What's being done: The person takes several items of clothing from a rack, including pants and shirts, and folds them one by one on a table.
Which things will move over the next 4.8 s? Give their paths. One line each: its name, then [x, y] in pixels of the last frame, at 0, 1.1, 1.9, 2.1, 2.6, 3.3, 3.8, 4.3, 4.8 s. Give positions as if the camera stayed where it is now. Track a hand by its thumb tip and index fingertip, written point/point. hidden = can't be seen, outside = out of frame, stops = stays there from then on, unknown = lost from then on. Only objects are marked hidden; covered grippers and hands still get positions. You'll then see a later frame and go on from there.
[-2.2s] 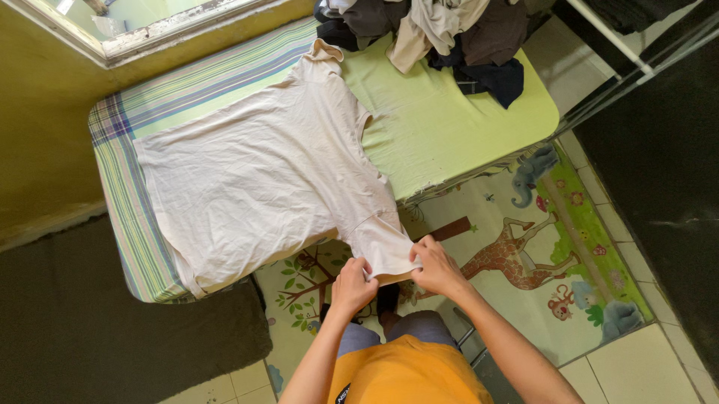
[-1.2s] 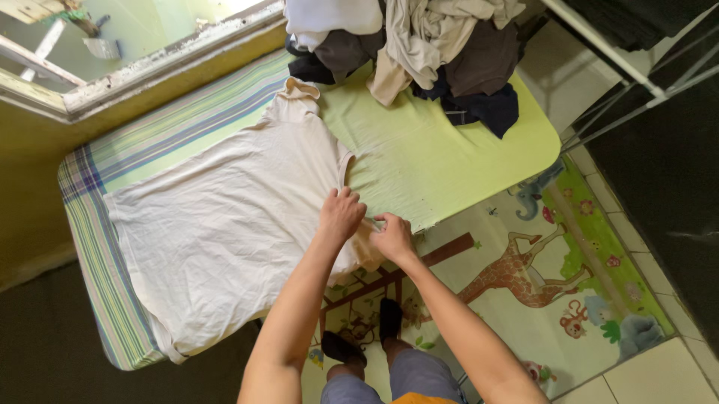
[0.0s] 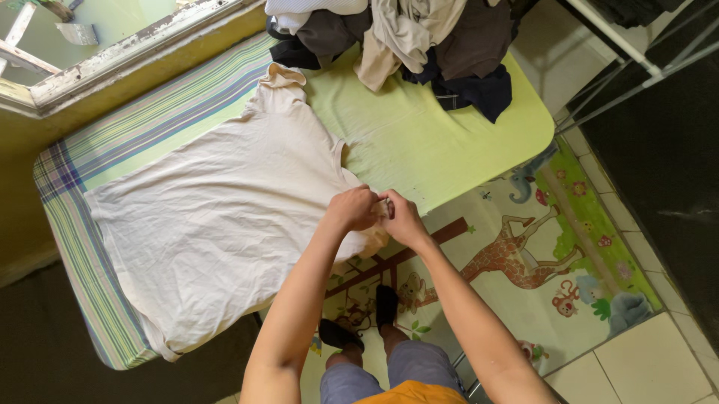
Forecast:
cream T-shirt: [227, 220] [226, 217] [233, 226] [235, 224] [234, 220] [246, 220] [268, 205] stops
left hand: [371, 216]/[374, 207] [362, 199]/[367, 198] [333, 146]/[335, 144] [324, 124]/[316, 118] [323, 137]/[327, 121] [344, 256]/[336, 237] [246, 319]/[238, 322] [200, 336]/[182, 345] [190, 340]/[186, 345]
right hand: [379, 215]/[380, 200] [367, 196]/[366, 194] [367, 183]/[373, 181] [371, 183]/[379, 181] [380, 175]/[388, 176] [414, 190]/[412, 178] [344, 283]/[353, 276] [339, 269]/[358, 260] [358, 269]/[361, 271]

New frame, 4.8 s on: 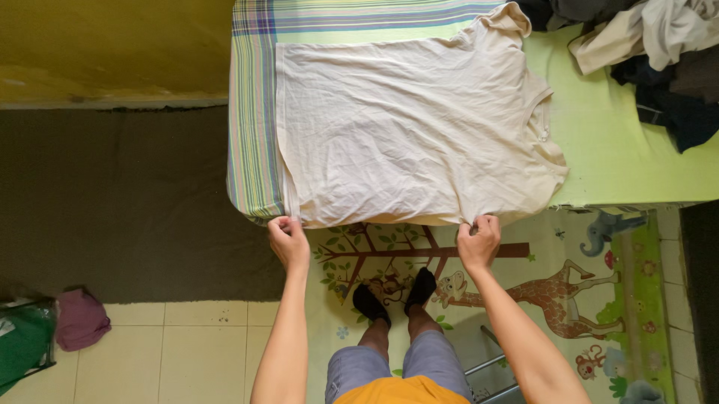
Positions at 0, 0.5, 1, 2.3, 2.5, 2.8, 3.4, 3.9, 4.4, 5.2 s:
cream T-shirt: [416, 131] [416, 133] [413, 137] [419, 129] [428, 119] [461, 96] [469, 272] [438, 319] [425, 181] [397, 104]
left hand: [296, 218]/[288, 221] [288, 221]/[288, 220] [280, 217]/[278, 211] [251, 168]/[255, 166] [219, 128]/[225, 131] [175, 79]/[165, 82] [10, 160]/outside [133, 183]/[123, 189] [162, 92]/[152, 99] [249, 34]/[246, 35]
right hand: [469, 225]/[472, 229] [486, 222]/[479, 214] [493, 225]/[487, 211] [592, 167]/[581, 150] [638, 111]/[626, 102] outside outside outside outside outside

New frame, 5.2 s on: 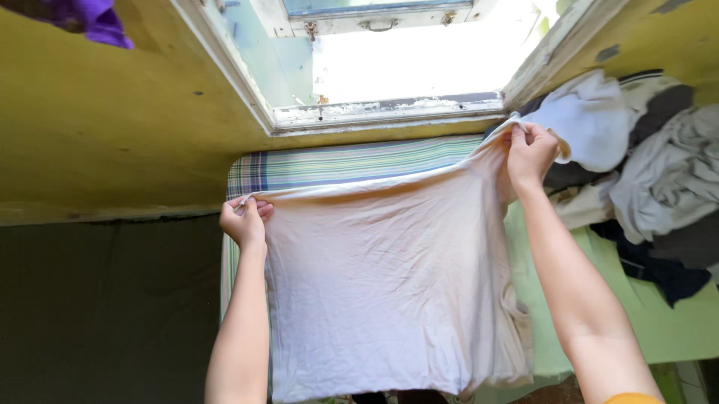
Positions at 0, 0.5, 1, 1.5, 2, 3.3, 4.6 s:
cream T-shirt: [393, 275] [389, 261] [388, 269] [388, 269] [388, 269] [388, 270] [414, 272]
left hand: [250, 197]/[247, 198] [268, 191]/[266, 193] [365, 219]/[358, 199] [292, 227]/[273, 208] [365, 302]/[346, 277] [484, 333]/[474, 302] [453, 366]/[456, 347]
right hand: [516, 123]/[512, 127] [470, 131]/[473, 134] [407, 204]/[405, 184] [435, 209]/[443, 186] [416, 293]/[419, 268] [530, 281]/[535, 281] [545, 347]/[567, 335]

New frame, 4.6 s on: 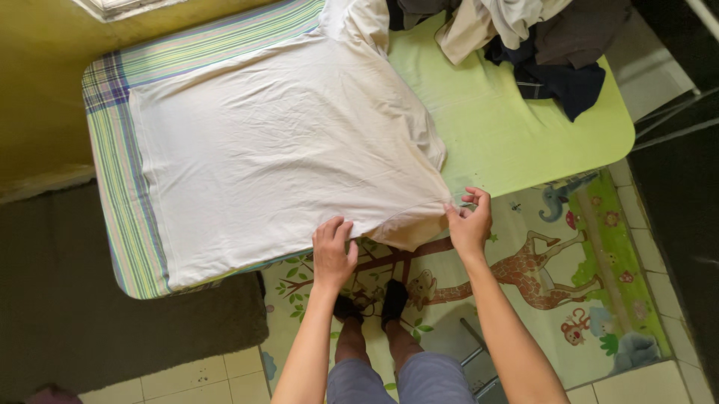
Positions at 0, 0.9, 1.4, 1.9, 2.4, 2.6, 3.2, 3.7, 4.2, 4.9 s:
left hand: [352, 241]/[349, 222] [355, 243]/[357, 236] [377, 225]/[380, 217] [327, 244]/[321, 228] [244, 252]/[234, 234] [280, 236]/[261, 217] [220, 230]/[187, 217] [350, 139]/[346, 116] [381, 63]/[379, 66] [385, 36]/[390, 31]
right hand: [444, 207]/[465, 190] [440, 216]/[459, 205] [457, 169]/[460, 173] [346, 248]/[346, 232] [297, 249]/[299, 239] [282, 234]/[276, 211] [331, 185]/[341, 157] [401, 112]/[401, 100] [384, 97]/[400, 79] [407, 81]/[418, 84]

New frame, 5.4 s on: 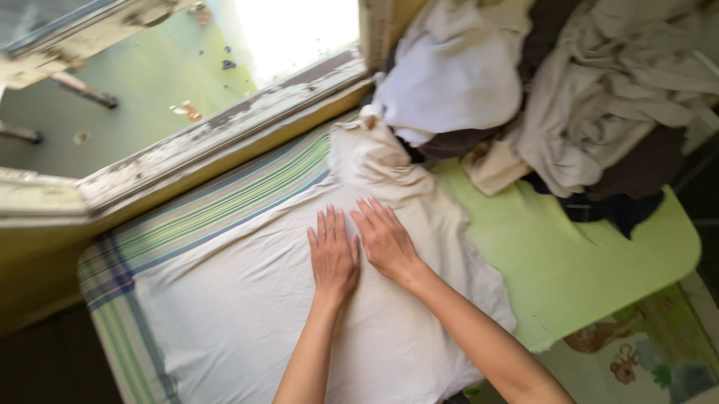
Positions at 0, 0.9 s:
left hand: [354, 235]/[339, 210] [247, 274]/[221, 250]
right hand: [364, 234]/[355, 211] [275, 265]/[265, 235]

